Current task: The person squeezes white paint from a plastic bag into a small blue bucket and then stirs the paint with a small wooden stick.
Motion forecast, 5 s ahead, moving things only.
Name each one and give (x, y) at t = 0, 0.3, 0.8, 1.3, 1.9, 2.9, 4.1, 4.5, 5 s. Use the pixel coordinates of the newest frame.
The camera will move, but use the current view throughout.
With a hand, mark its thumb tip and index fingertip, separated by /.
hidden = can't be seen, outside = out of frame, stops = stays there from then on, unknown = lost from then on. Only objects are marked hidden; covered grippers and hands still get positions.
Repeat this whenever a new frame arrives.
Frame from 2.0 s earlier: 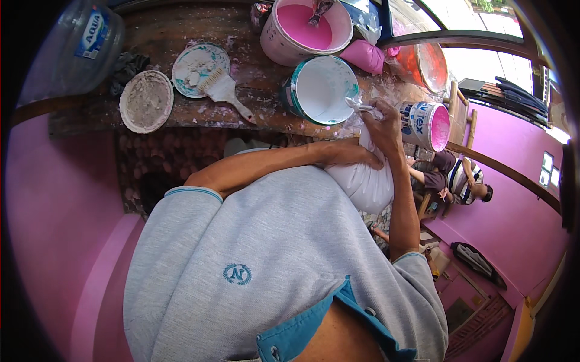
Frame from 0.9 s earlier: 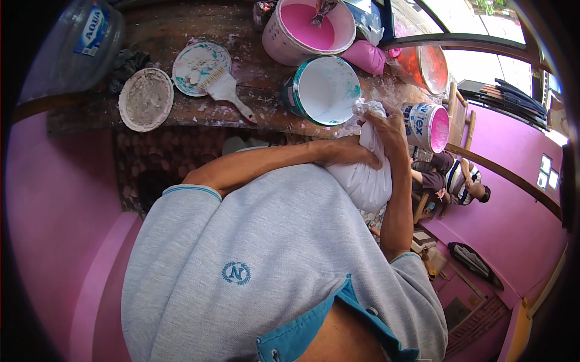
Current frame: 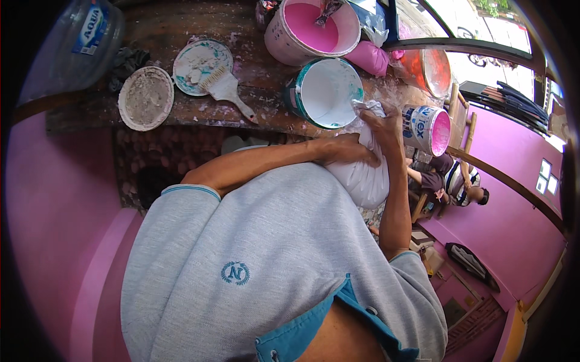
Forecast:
plastic bag of white paint: (362, 168) (362, 168) (362, 165) (354, 156) (359, 145) (369, 132) (370, 130) (374, 127) (380, 127)
left hand: (374, 164)/(374, 159) (373, 163)/(373, 157) (372, 158)/(369, 150) (365, 154)/(360, 146) (373, 140)/(363, 133) (381, 138)/(373, 129) (368, 138)/(368, 133) (368, 139)/(368, 135) (381, 137)/(379, 134)
right hand: (362, 112)/(363, 107) (363, 110)/(364, 105) (362, 107)/(363, 102) (364, 114)/(364, 108) (360, 106)/(362, 103) (387, 110)/(388, 109) (385, 137)/(385, 131) (382, 142)/(383, 129) (380, 132)/(383, 125)

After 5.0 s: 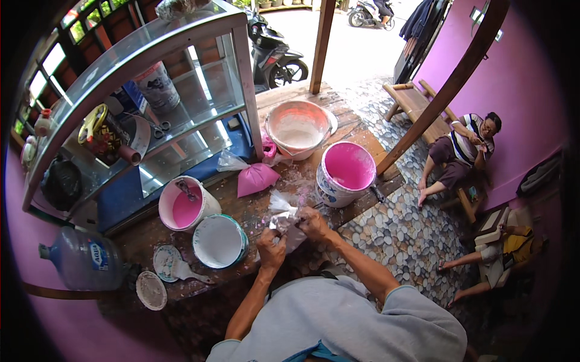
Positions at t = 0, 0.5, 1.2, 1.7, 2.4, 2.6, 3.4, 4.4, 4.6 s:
left hand: (284, 236)/(281, 235) (284, 231)/(278, 230) (287, 244)/(272, 226) (282, 238)/(271, 228) (283, 233)/(277, 227) (286, 234)/(280, 226) (286, 230)/(278, 222) (293, 242)/(287, 226) (301, 239)/(287, 221)
right hand: (298, 225)/(295, 218) (301, 227)/(303, 218) (298, 239)/(294, 217) (296, 226)/(294, 215) (289, 225)/(286, 213) (289, 228)/(288, 216) (282, 224)/(283, 215) (285, 232)/(279, 218) (280, 235)/(274, 214)

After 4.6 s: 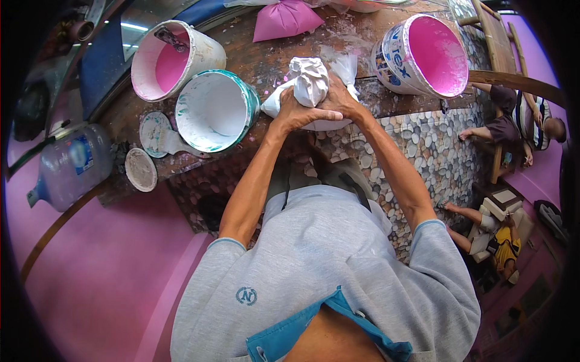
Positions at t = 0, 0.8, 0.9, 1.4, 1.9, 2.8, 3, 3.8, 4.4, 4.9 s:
plastic bag of white paint: (312, 95) (313, 96) (315, 95) (316, 98) (318, 106) (301, 159) (293, 160) (273, 168) (277, 168) (282, 163)
left hand: (336, 121)/(321, 88) (328, 99)/(316, 90) (327, 100)/(314, 93) (329, 102)/(323, 90) (328, 106)/(328, 99) (317, 138)/(329, 127) (306, 134)/(319, 128) (288, 146)/(304, 145) (292, 151)/(304, 138) (282, 140)/(295, 137)
right hand: (306, 104)/(303, 73) (309, 113)/(309, 77) (310, 110)/(313, 77) (309, 105)/(314, 83) (298, 114)/(303, 83) (265, 139)/(284, 114) (257, 139)/(275, 114) (228, 138)/(250, 118) (237, 132)/(254, 117) (236, 128)/(260, 115)

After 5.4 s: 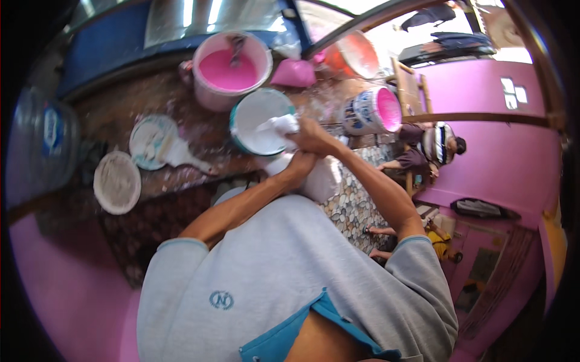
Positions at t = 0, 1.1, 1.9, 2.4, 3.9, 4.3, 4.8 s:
left hand: (315, 149)/(318, 150) (324, 148)/(328, 151) (329, 152)/(328, 150) (327, 148)/(327, 147) (325, 151)/(322, 152) (322, 151)/(319, 153) (309, 151)/(312, 154)
right hand: (281, 134)/(286, 130) (289, 131)/(291, 126) (287, 140)/(291, 112) (288, 134)/(291, 125) (280, 131)/(282, 119) (278, 132)/(284, 121) (277, 136)/(283, 128)

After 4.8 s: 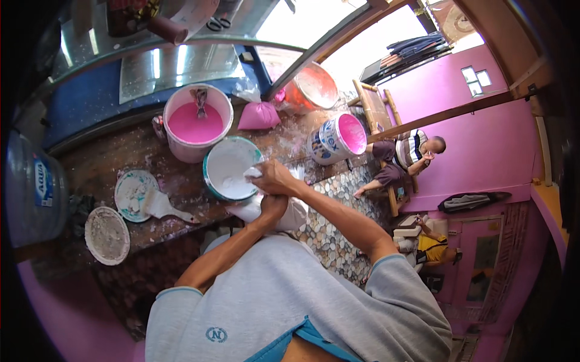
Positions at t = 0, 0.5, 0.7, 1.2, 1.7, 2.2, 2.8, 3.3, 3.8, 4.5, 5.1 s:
plastic bag of white paint: (275, 206) (276, 207) (281, 206) (286, 206) (284, 206) (283, 208) (279, 210) (282, 200) (288, 152) (279, 152) (282, 152)
left hand: (282, 190)/(286, 193) (285, 192)/(284, 190) (291, 187)/(289, 191) (298, 191)/(298, 193) (298, 189)/(296, 190) (300, 191)/(295, 192) (299, 195)/(293, 199) (296, 188)/(289, 192) (297, 144)/(291, 145) (246, 222)/(241, 220) (195, 254)/(192, 253)
right hand: (250, 180)/(254, 172) (252, 180)/(258, 171) (255, 182)/(260, 173) (263, 176)/(268, 168) (266, 177)/(267, 170) (266, 180)/(269, 171) (269, 181)/(274, 171) (283, 174)/(281, 164) (300, 140)/(300, 121) (284, 153)/(289, 138) (272, 157)/(278, 145)

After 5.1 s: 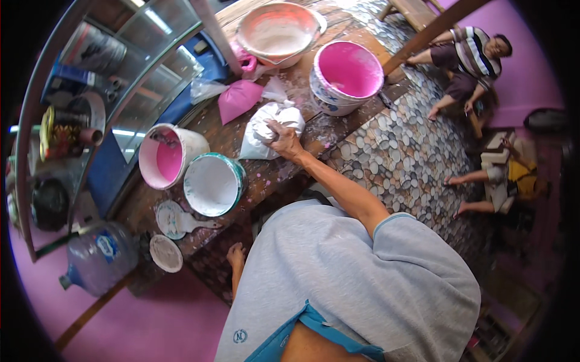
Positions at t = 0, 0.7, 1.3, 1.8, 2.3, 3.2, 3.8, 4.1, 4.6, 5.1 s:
left hand: (240, 243)/(239, 242) (232, 244)/(231, 245) (246, 250)/(245, 251) (259, 258)/(258, 259) (247, 261)/(247, 264) (212, 221)/(214, 227) (209, 217)/(211, 224) (222, 226)/(224, 231) (239, 239)/(238, 241) (248, 234)/(244, 233)
right hand: (261, 140)/(265, 121) (325, 149)/(326, 143) (343, 154)/(345, 156) (259, 148)/(256, 134) (291, 152)/(283, 143) (312, 168)/(313, 165) (295, 173)/(298, 171) (322, 184)/(326, 184) (334, 225)/(332, 220) (360, 288)/(357, 288)

